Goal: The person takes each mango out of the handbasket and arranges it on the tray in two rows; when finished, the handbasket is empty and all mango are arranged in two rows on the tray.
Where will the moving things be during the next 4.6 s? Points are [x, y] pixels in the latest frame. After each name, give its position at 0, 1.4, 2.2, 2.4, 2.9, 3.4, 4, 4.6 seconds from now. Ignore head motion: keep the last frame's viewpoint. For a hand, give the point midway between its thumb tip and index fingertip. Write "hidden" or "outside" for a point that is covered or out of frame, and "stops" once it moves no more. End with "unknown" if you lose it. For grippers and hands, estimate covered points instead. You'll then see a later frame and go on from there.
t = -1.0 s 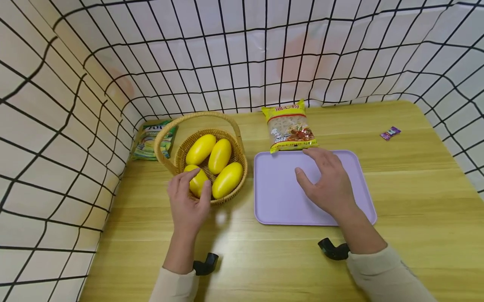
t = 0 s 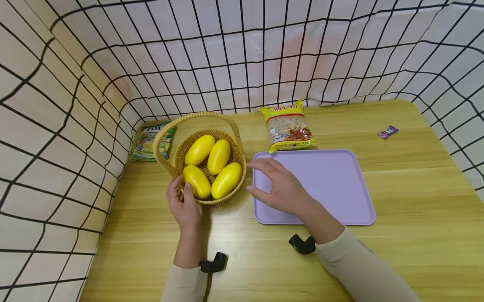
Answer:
right hand: [251, 177] [221, 180] [222, 185] stops

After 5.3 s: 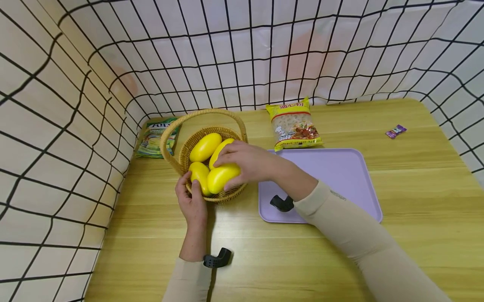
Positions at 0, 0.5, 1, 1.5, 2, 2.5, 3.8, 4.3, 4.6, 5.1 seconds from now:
yellow mango: [224, 178] [234, 179] [248, 177] [261, 175] [267, 167] [270, 163] [272, 156] [268, 160] stops
right hand: [223, 178] [232, 180] [245, 178] [258, 171] [269, 160] [274, 153] [278, 145] [275, 149] stops

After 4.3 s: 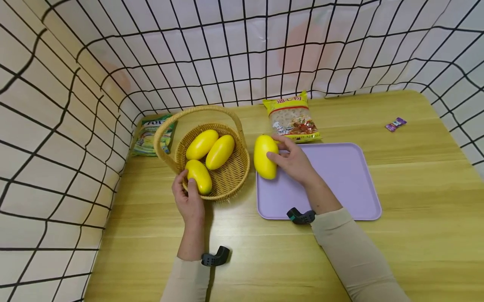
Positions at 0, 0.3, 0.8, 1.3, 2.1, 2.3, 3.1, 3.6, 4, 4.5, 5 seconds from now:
right hand: [272, 145] [273, 145] [272, 146] [273, 149] [273, 149] [273, 149] [279, 139] [255, 156] [225, 175] [205, 176] [200, 176]

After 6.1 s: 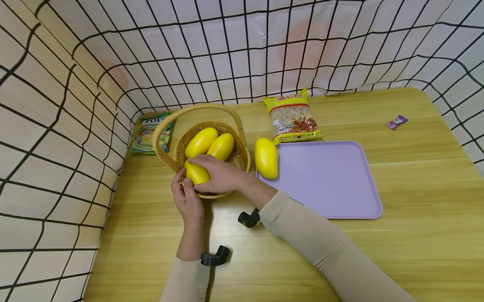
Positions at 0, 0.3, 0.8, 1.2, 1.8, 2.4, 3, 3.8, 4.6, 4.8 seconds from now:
yellow mango: [198, 174] [198, 175] [198, 174] [199, 173] [212, 159] [227, 165] [249, 165] [281, 156] [307, 146] [313, 145]
right hand: [196, 174] [196, 175] [197, 175] [199, 172] [217, 153] [229, 156] [247, 158] [283, 148] [310, 134] [316, 133]

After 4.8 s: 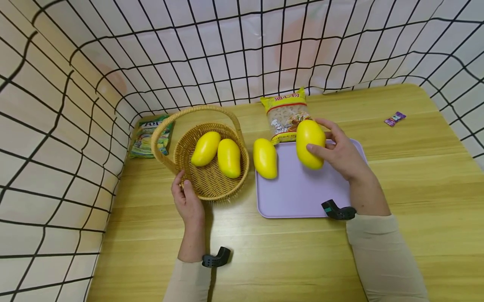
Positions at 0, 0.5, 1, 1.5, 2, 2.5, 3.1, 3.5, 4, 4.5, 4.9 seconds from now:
yellow mango: [311, 144] [313, 153] stops
right hand: [314, 132] [314, 139] [317, 141] [317, 143] [318, 144] [320, 144] [328, 129] [324, 129] [286, 149] [251, 166] [234, 165]

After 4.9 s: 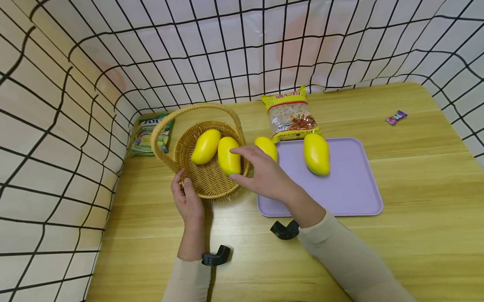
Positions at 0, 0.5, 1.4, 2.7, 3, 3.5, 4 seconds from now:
yellow mango: [229, 156] [227, 156] [219, 171] stops
right hand: [234, 164] [220, 159] [216, 161] [212, 167] stops

